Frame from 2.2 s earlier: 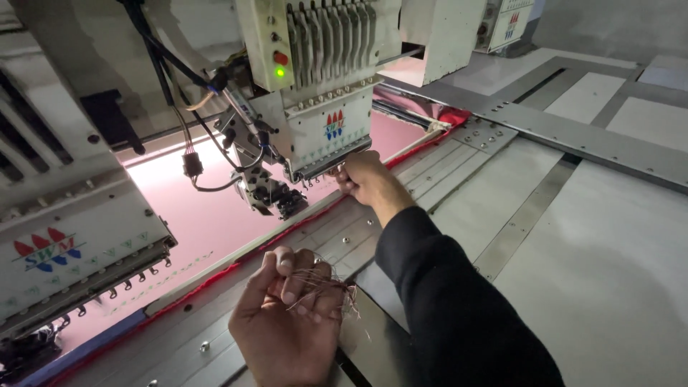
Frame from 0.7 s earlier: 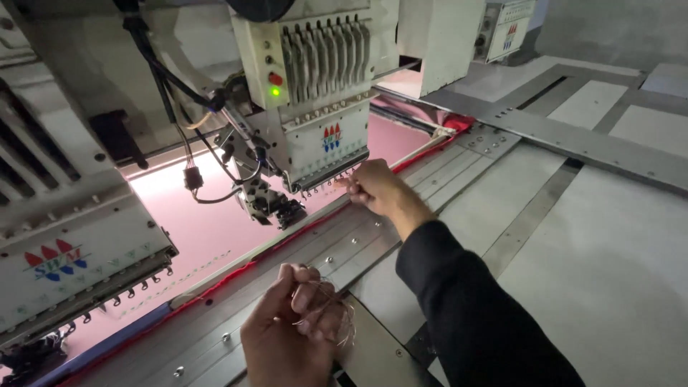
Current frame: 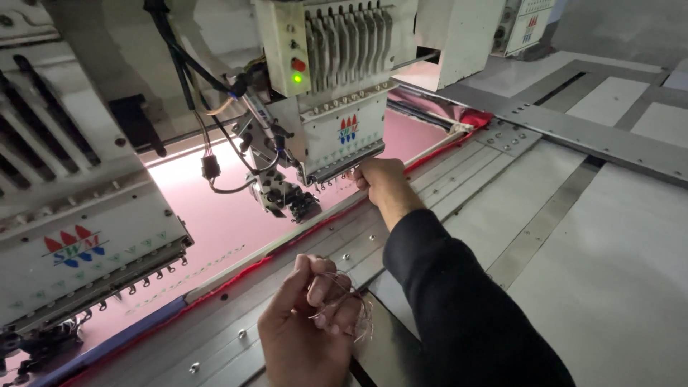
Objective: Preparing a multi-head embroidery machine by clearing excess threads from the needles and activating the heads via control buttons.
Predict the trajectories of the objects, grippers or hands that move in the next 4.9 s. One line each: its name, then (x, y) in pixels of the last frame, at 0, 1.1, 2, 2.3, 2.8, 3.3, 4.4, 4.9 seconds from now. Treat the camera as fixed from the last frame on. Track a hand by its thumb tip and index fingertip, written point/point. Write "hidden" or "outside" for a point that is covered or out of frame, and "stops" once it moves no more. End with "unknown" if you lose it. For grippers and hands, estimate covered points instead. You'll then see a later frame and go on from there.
bunch of loose thread scraps: (346, 309) (370, 280) (311, 298) (315, 264) (323, 287) (338, 292) (316, 278) (323, 255)
left hand: (304, 260)/(320, 269) (346, 238)/(356, 223) (308, 235)/(332, 231) (295, 264)/(311, 263) (318, 245)/(336, 236) (315, 245)/(321, 224) (303, 197)/(332, 186) (300, 200)/(320, 187)
right hand: (364, 175)/(360, 171) (374, 199)/(416, 198) (340, 297)/(327, 314) (350, 236)/(320, 230) (371, 226)/(357, 233) (363, 242)/(345, 237) (375, 76)/(374, 71) (384, 53)/(374, 50)

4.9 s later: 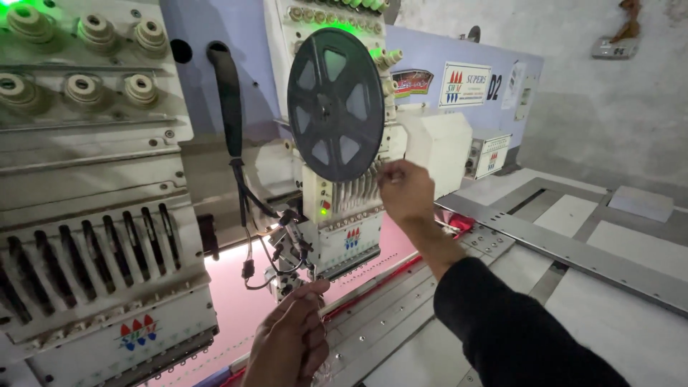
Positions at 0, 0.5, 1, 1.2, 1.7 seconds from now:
bunch of loose thread scraps: (328, 346) (328, 365) (334, 351) hidden hidden
left hand: (312, 294)/(329, 283) (318, 295)/(337, 284) (328, 304)/(347, 295) (333, 305)/(357, 300) (323, 283)/(347, 288)
right hand: (383, 177)/(375, 174) (378, 158)/(378, 162) (383, 174)/(374, 173) (378, 161)/(365, 162) (398, 135)/(389, 134)

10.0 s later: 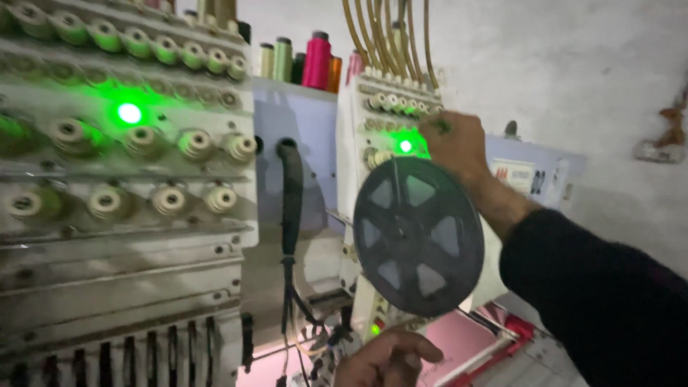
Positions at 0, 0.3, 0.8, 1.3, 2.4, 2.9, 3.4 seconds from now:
left hand: (414, 344)/(439, 349) (409, 341)/(438, 358) (408, 342)/(441, 353) (411, 347)/(446, 357) outside outside outside
right hand: (423, 125)/(424, 125) (429, 125)/(427, 129) (422, 116)/(421, 115) (412, 129)/(414, 141) (432, 148)/(426, 140) (463, 373)/outside unknown

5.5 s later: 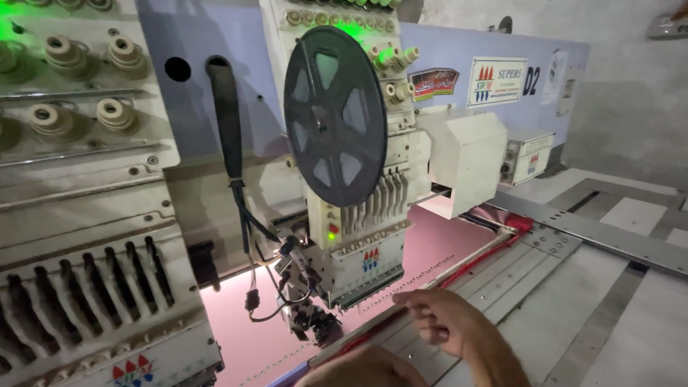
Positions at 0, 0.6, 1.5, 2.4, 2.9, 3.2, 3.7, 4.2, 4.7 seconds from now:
bunch of loose thread scraps: hidden (399, 344) (383, 319) (415, 373) (392, 308) (393, 311) outside outside hidden
right hand: (406, 299)/(394, 303) (398, 317)/(391, 327) (405, 314)/(396, 330) (403, 277)/(395, 271) (398, 299)/(413, 317) (423, 301)/(440, 324) outside/(337, 370) outside outside

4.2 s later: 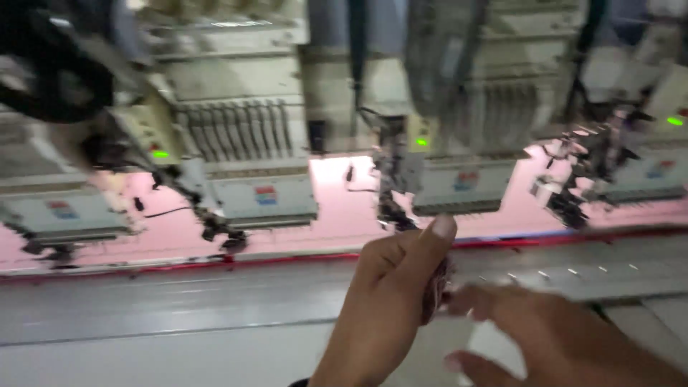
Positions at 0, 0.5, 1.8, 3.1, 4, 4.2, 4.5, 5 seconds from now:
bunch of loose thread scraps: (436, 288) hidden (153, 261) (185, 267) (174, 264) stops
left hand: (450, 220)/(419, 290) (307, 268)/(290, 316) (186, 236)/(149, 279) (212, 252)/(179, 283) (200, 248)/(169, 283) (202, 249)/(171, 284) (198, 250)/(163, 283) (197, 253)/(163, 286)
right hand: (453, 362)/(444, 304) (311, 345)/(296, 295) (321, 254)/(321, 253) (309, 248)/(328, 235) (305, 244)/(309, 245) (312, 243)/(329, 243) (309, 249)/(329, 246) (320, 243)/(355, 229)

